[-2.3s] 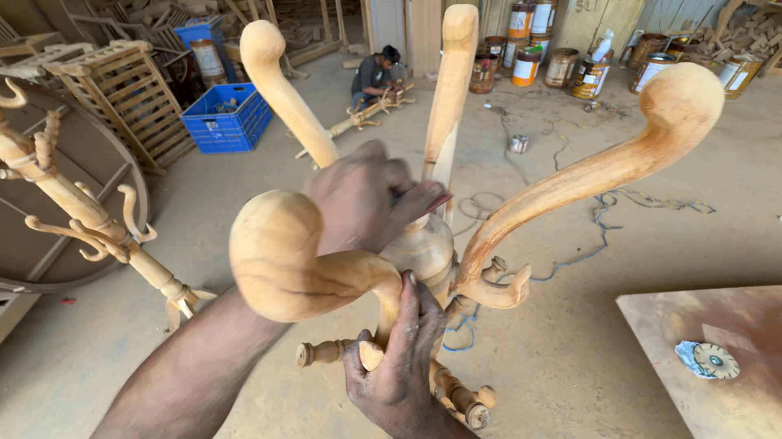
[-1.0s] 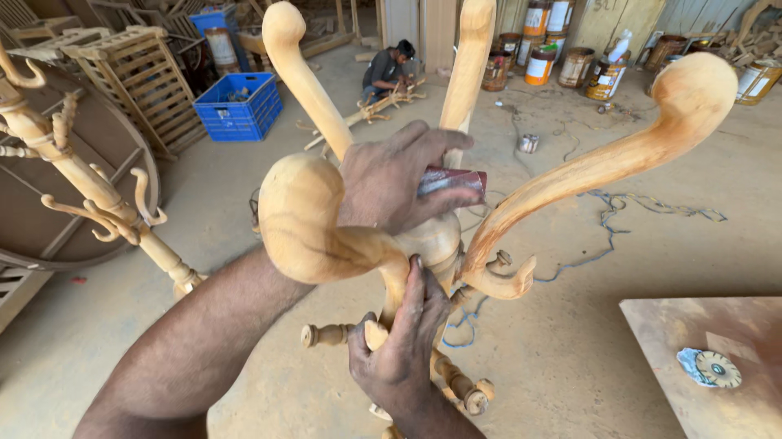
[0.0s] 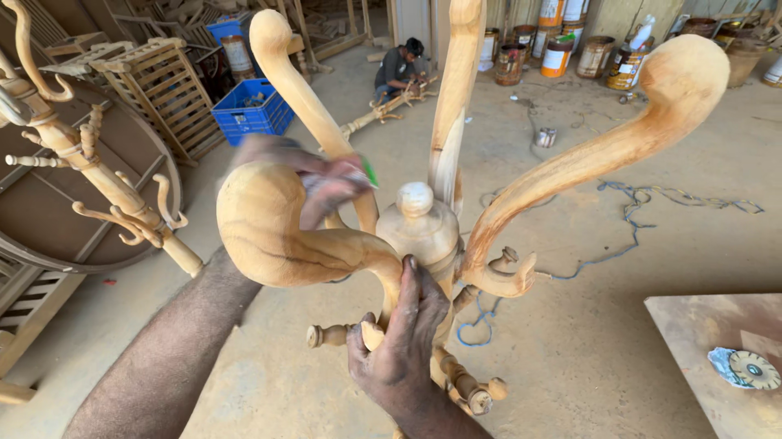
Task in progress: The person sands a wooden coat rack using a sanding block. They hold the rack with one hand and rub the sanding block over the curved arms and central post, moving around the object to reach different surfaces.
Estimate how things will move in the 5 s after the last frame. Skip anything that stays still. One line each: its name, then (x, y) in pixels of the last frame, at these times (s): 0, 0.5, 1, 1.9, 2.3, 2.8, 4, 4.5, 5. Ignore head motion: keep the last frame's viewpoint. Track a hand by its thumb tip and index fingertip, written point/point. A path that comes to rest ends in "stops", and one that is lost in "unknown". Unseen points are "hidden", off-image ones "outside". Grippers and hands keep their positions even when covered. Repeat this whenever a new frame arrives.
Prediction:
wooden coat rack: (428, 256) (435, 249) (428, 256) (428, 254) (431, 243) (399, 255) (395, 270) (392, 272) (400, 248)
maroon sanding block: (345, 178) (364, 196) (340, 157) (312, 104) (318, 218) (342, 234) (348, 209) (363, 237) (376, 195)
left hand: (375, 189)/(359, 168) (365, 212)/(342, 175) (363, 161)/(326, 160) (331, 93)/(285, 94) (331, 216)/(302, 201) (353, 234)/(327, 232) (374, 222)/(374, 205) (374, 244)/(367, 226) (388, 234)/(375, 201)
right hand: (369, 323)/(414, 265) (372, 312)/(418, 251) (363, 315)/(406, 256) (357, 311)/(403, 252) (378, 301)/(418, 244) (398, 304)/(441, 238) (410, 298)/(464, 243) (405, 295)/(461, 243) (404, 301)/(464, 244)

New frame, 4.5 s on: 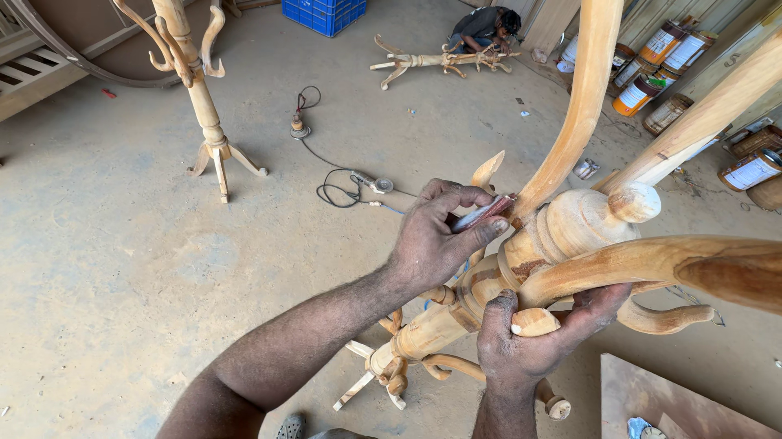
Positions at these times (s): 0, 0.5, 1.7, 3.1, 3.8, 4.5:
wooden coat rack: (511, 268) (533, 249) (519, 246) (523, 244) (521, 235) (531, 244)
maroon sanding block: (484, 213) (521, 178) (526, 175) (525, 192) (537, 161) (538, 177)
left hand: (498, 228)/(489, 202) (511, 224)/(514, 182) (509, 209)/(512, 179) (522, 226)/(529, 186) (523, 207)/(526, 170) (539, 197)/(547, 157)
right hand: (507, 295)/(626, 286) (503, 300)/(627, 288) (500, 287)/(620, 273) (495, 290)/(636, 285) (490, 281)/(639, 278) (508, 287)/(663, 287)

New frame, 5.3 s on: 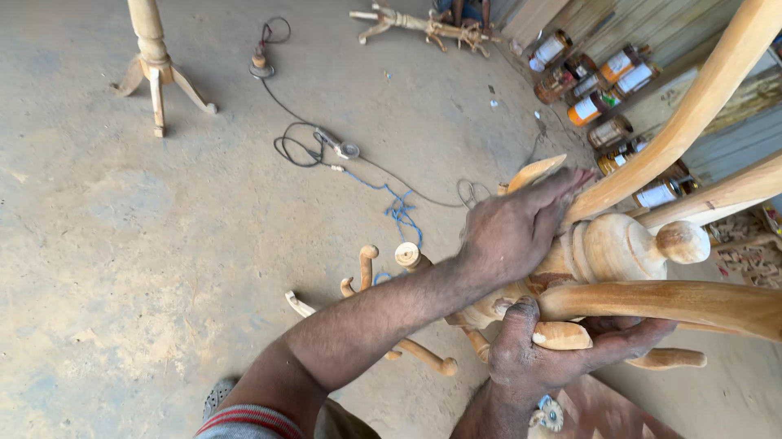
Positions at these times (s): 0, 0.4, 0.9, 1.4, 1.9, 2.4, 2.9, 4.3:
wooden coat rack: (552, 261) (552, 253) (542, 258) (539, 257) (552, 253) (546, 257) (527, 269) (533, 268)
maroon sanding block: (583, 179) (570, 193) (533, 226) (524, 225) (520, 227) (517, 232) (457, 296) (482, 244)
left hand: (550, 210)/(563, 180) (548, 224)/(566, 193) (505, 268)/(517, 238) (517, 245)/(519, 212) (510, 213)/(530, 214) (505, 209)/(521, 220) (441, 295)/(454, 262) (705, 171)/(629, 195)
right hand: (524, 299)/(664, 314) (526, 300)/(666, 307) (531, 290)/(663, 308) (536, 289)/(675, 308) (537, 291)/(678, 309) (526, 296)/(663, 322) (500, 317)/(609, 342) (489, 231)/(496, 228)

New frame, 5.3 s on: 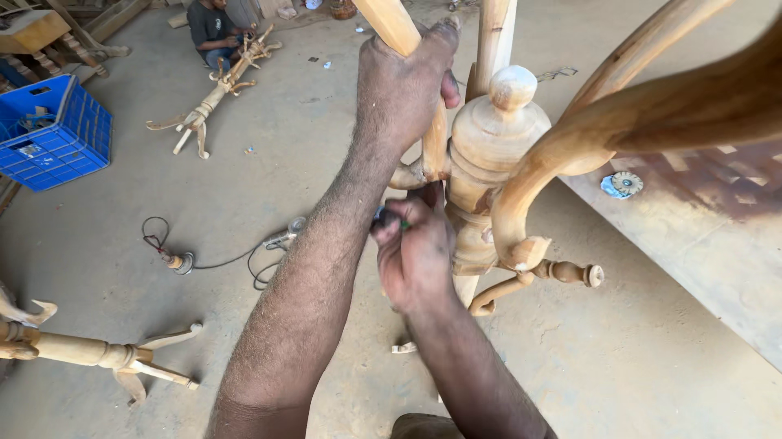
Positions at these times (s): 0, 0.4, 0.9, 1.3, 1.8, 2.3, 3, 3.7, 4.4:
wooden coat rack: (472, 201) (468, 182) (460, 197) (461, 198) (457, 196) (458, 199) (455, 200) (449, 189) (449, 189)
maroon sanding block: (422, 201) (414, 195) (409, 201) (411, 198) (400, 198) (389, 234) (402, 190) (465, 241) (428, 158)
left hand: (452, 25)/(447, 69) (440, 18)/(439, 61) (434, 34)/(431, 76) (433, 37)/(432, 73) (426, 36)/(426, 75) (425, 36)/(423, 73) (417, 30)/(420, 70) (452, 127)/(377, 70) (428, 178)/(411, 156)
right hand: (396, 201)/(416, 166) (384, 200)/(397, 170) (381, 208)/(403, 177) (377, 206)/(397, 176) (380, 197)/(385, 177) (400, 268)/(394, 231) (401, 166)/(392, 161) (447, 269)/(499, 222) (645, 108)/(587, 39)

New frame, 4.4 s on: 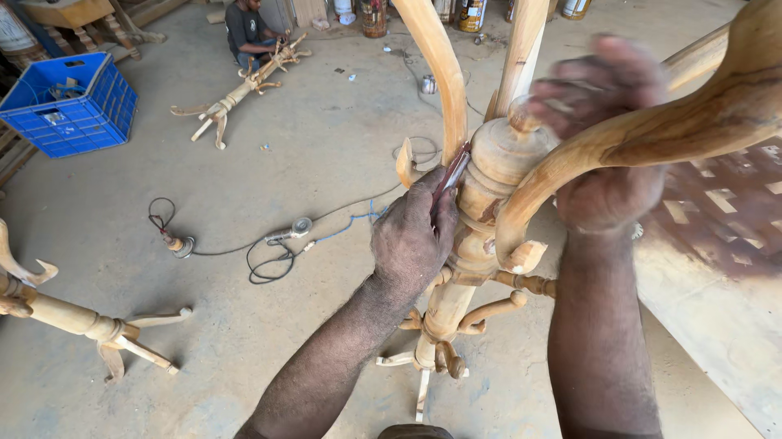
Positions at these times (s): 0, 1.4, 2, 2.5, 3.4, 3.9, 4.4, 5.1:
wooden coat rack: (479, 213) (486, 199) (484, 170) (486, 162) (473, 179) (478, 165) (479, 179) (488, 177)
maroon sanding block: (452, 177) (456, 206) (499, 204) (520, 186) (520, 200) (523, 180) (515, 200) (507, 202)
left hand: (449, 195)/(437, 172) (454, 220)/(440, 205) (503, 214)/(483, 204) (516, 203)/(491, 190) (513, 215)/(498, 212) (518, 205)/(498, 188) (518, 222)/(500, 200) (515, 201)/(503, 182)
right hand: (662, 158)/(615, 90) (667, 186)/(551, 165) (704, 191)/(587, 169) (719, 184)/(592, 168) (745, 163)/(614, 146) (741, 177)/(615, 139) (778, 160)/(623, 153) outside/(646, 162)

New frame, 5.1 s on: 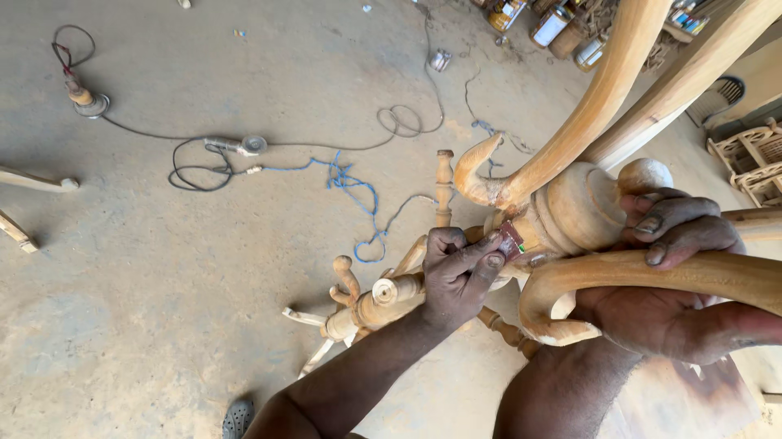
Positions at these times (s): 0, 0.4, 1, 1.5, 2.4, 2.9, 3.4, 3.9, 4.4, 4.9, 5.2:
maroon sanding block: (507, 243) (518, 228) (522, 248) (520, 242) (552, 210) (508, 220) (486, 254) (529, 234) (508, 242) (512, 246) (505, 251)
left hand: (514, 244)/(514, 223) (511, 243)/(508, 225) (548, 253)/(536, 224) (531, 255)/(511, 222) (523, 235)/(534, 214) (484, 234)/(492, 213) (473, 261)/(465, 233) (540, 247)/(521, 228) (506, 261)/(487, 245) (547, 263)/(517, 224) (543, 261)/(507, 231)
right hand: outside/(657, 273) outside/(661, 272) outside/(659, 272) outside/(657, 266) outside/(659, 256) (758, 304)/(652, 240) (772, 318)/(683, 229) (769, 319)/(690, 226) (774, 317)/(678, 228) (772, 344)/(667, 256) (778, 340)/(661, 253)

